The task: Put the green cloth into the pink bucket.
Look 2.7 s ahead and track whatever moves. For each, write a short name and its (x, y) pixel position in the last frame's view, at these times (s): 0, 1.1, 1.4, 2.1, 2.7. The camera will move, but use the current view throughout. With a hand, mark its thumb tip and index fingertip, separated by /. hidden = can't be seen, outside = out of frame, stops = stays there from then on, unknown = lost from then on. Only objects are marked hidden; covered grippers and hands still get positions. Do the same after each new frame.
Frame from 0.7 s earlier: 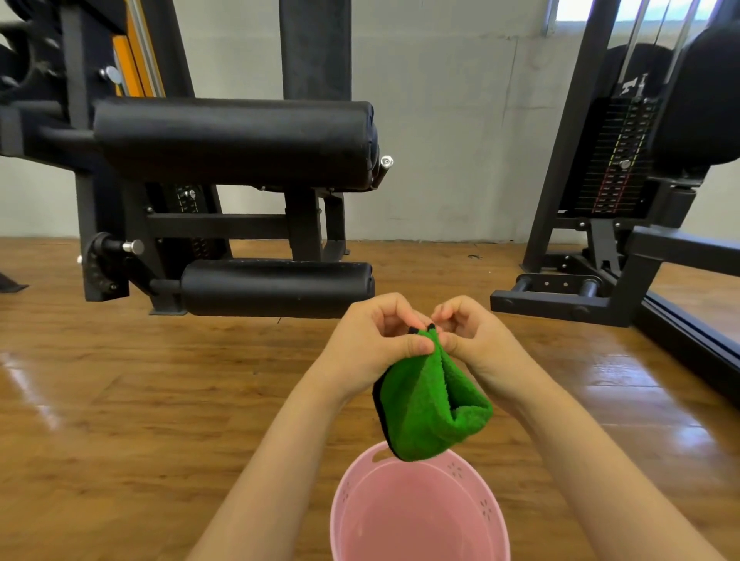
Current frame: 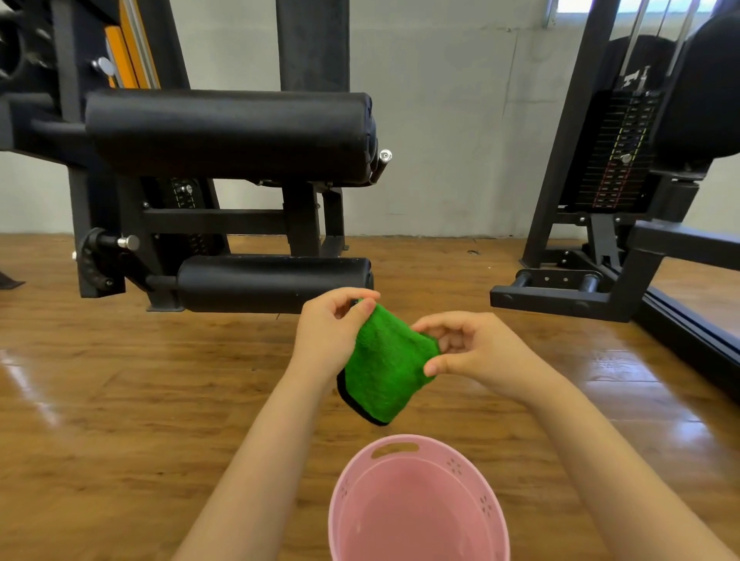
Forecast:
green cloth with black trim: (385, 364) (414, 381) (414, 390) (394, 419) (367, 444)
left hand: (370, 299)/(381, 291) (391, 350)/(397, 344) (395, 355)/(407, 358) (362, 404)/(367, 403) (343, 433)/(338, 424)
right hand: (420, 377)/(408, 336) (449, 354)/(439, 346) (443, 359)/(438, 323) (407, 418)/(403, 399) (384, 441)/(379, 411)

